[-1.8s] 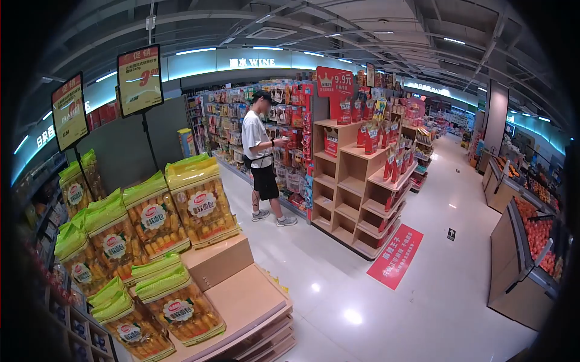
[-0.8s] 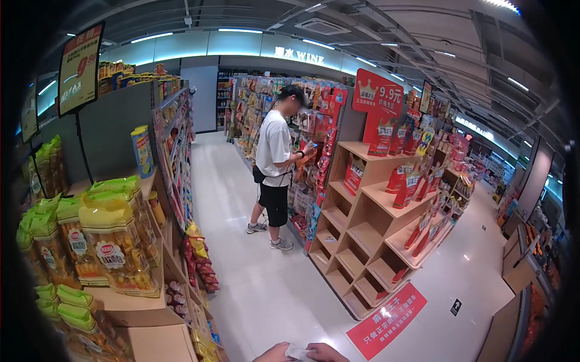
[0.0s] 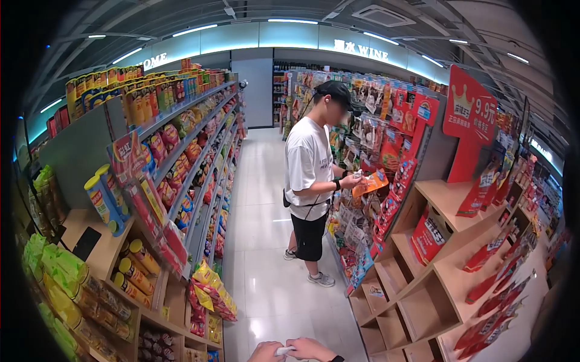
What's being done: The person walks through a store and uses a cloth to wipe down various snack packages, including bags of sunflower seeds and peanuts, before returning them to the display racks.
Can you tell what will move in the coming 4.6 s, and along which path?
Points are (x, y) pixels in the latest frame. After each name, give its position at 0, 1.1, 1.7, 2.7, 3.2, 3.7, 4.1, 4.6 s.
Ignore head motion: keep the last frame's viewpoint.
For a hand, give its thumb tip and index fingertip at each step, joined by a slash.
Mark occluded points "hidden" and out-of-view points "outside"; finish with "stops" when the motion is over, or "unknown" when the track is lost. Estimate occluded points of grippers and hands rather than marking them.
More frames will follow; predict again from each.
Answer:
white-grey cleaning cloth: (285, 351) (237, 206) (235, 183) (249, 131) (253, 124) (263, 115) (270, 110) (273, 105)
left hand: (286, 356)/(284, 347) (231, 206)/(233, 205) (228, 182)/(233, 183) (246, 130)/(247, 131) (251, 123)/(252, 124) unknown
right hand: (289, 353)/(290, 347) (240, 200)/(237, 206) (241, 176)/(239, 178) (254, 129)/(253, 128) (258, 122)/(258, 123) unknown

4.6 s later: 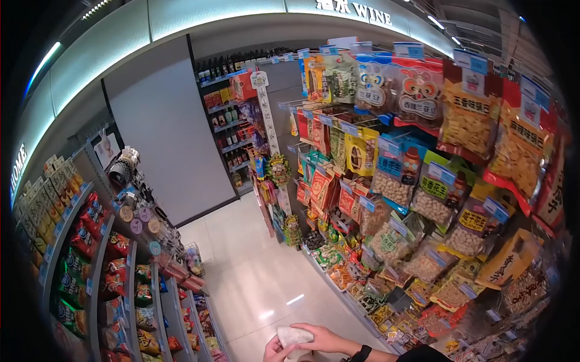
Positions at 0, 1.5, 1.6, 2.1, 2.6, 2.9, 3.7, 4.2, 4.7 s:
white-grey cleaning cloth: (294, 337) (308, 163) (308, 162) (297, 171) (288, 180) (289, 185) (280, 156) (267, 156) (268, 156)
white and yellow pistachio bag: hidden (289, 115) (289, 115) (289, 118) (279, 115) (281, 115) (268, 138) (264, 142) (260, 142)
left hand: (289, 344)/(289, 341) (290, 155)/(293, 150) (288, 143)/(292, 141) (289, 134)/(292, 135) (280, 133)/(282, 132) (276, 127)/(281, 125) (264, 155)/(271, 154) (260, 159)/(269, 166) (256, 158)/(269, 163)
right hand: (297, 346)/(292, 329) (306, 162)/(310, 164) (306, 161)/(310, 162) (296, 168)/(300, 173) (287, 179)/(292, 178) (286, 185)/(289, 185) (277, 156)/(288, 153) (267, 161)/(274, 150) (266, 160)/(274, 151)

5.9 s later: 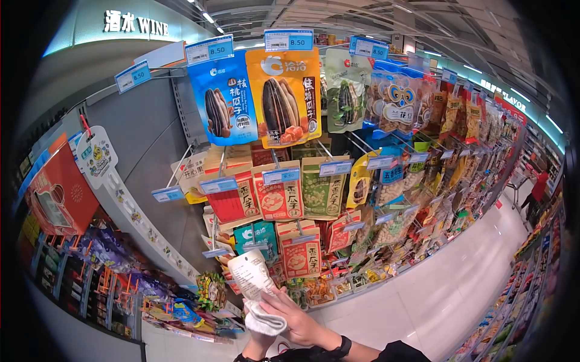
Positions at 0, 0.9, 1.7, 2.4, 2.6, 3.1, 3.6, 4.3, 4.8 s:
white-grey cleaning cloth: (264, 321) (297, 303) (324, 294) (324, 298) hidden hidden hidden (226, 219) (231, 229)
white and yellow pistachio bag: (253, 278) (291, 286) (298, 300) (290, 302) (272, 297) (297, 292) (255, 248) (201, 217) (196, 201)
left hand: (246, 302)/(270, 286) (287, 322)/(291, 297) (307, 328)/(293, 297) (287, 314)/(281, 305) (271, 309)/(266, 300) (288, 311)/(288, 302) (184, 235)/(195, 225) (188, 211)/(179, 202) (202, 196)/(191, 181)
right hand: (275, 323)/(269, 295) (291, 315)/(292, 289) (322, 315)/(310, 291) (308, 309)/(305, 301) (302, 320)/(299, 312) (316, 314)/(315, 303) (266, 272)/(268, 258) (205, 234)/(209, 222) (225, 236)/(227, 231)

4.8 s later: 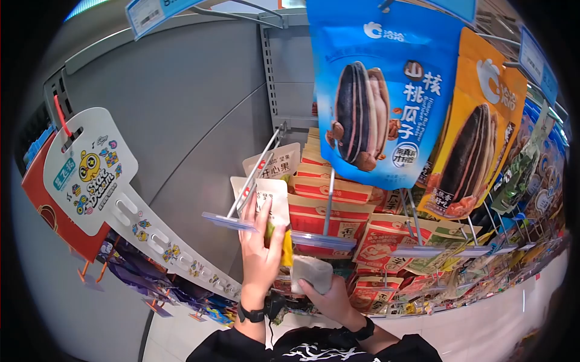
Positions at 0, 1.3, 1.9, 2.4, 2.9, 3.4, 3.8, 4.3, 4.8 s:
white-grey cleaning cloth: (311, 274) (421, 315) (444, 327) outside outside outside (436, 352) outside outside
white and yellow pistachio bag: (270, 215) (268, 194) stops
plain red sunflower seed bag: (328, 228) (329, 299) (413, 345) (383, 351) (399, 357) (403, 351) (405, 358) (392, 351) (407, 347)
left hand: (283, 228)/(271, 200) (303, 317)/(312, 300) (393, 354)/(391, 336) outside/(380, 348) outside/(396, 353) outside/(399, 352) outside/(384, 347) (379, 359)/(392, 346) (388, 360)/(396, 347)
right hand: (301, 285)/(304, 272) (421, 319)/(415, 313) (432, 338)/(421, 325) outside outside outside outside/(417, 352) outside/(404, 361) outside

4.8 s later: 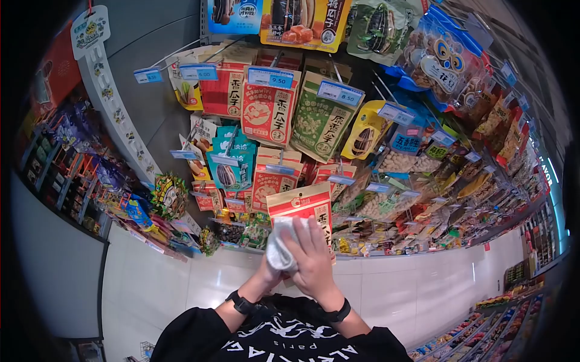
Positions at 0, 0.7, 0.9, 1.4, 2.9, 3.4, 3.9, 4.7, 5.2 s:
white-grey cleaning cloth: (282, 244) (297, 245) (328, 237) (330, 211) (320, 172) hidden hidden hidden hidden
plain red sunflower seed bag: (304, 222) (278, 223) (287, 227) (298, 190) (277, 170) (291, 173) (295, 178) (264, 151) (242, 130)
left hand: (284, 238)/(294, 227) (255, 223)/(275, 216) (255, 218)/(274, 213) (278, 173)/(261, 147) (261, 142)/(270, 139) (285, 157)/(282, 144) (283, 161)/(278, 147) (231, 126)/(222, 103) (214, 110)/(202, 86)
right hand: (296, 257)/(289, 229) (298, 257)/(298, 232) (312, 244)/(309, 233) (299, 218)/(305, 201) (315, 173)/(303, 168) (320, 177)/(307, 172) (294, 195)/(294, 177) (244, 168)/(260, 148) (216, 142)/(228, 122)

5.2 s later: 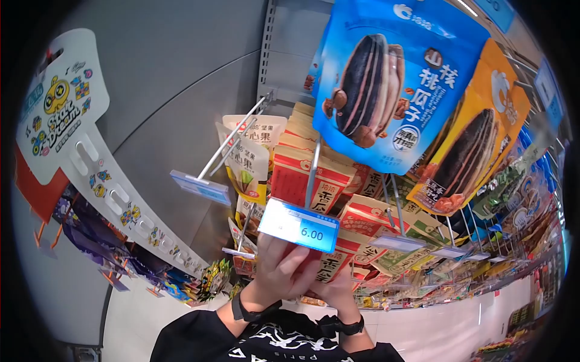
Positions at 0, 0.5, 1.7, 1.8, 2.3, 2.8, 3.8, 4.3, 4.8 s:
white-grey cleaning cloth: hidden hidden (377, 272) (377, 274) (394, 306) (360, 324) outside outside outside
plain red sunflower seed bag: (328, 258) (307, 237) (290, 199) stops
red illustrated sunflower seed bag: (373, 222) (373, 222) (362, 230) (364, 229) (365, 277) (351, 308) outside outside outside
left hand: (315, 264)/(311, 248) (313, 247)/(312, 222) (347, 260)/(336, 226) (349, 260)/(336, 227) (353, 288)/(349, 266) (333, 319)/(330, 304) outside outside outside
right hand: (302, 279)/(316, 252) (301, 267)/(307, 242) (376, 277)/(384, 259) (377, 279)/(381, 263) (392, 309)/(398, 294) (361, 335)/(360, 324) outside outside outside

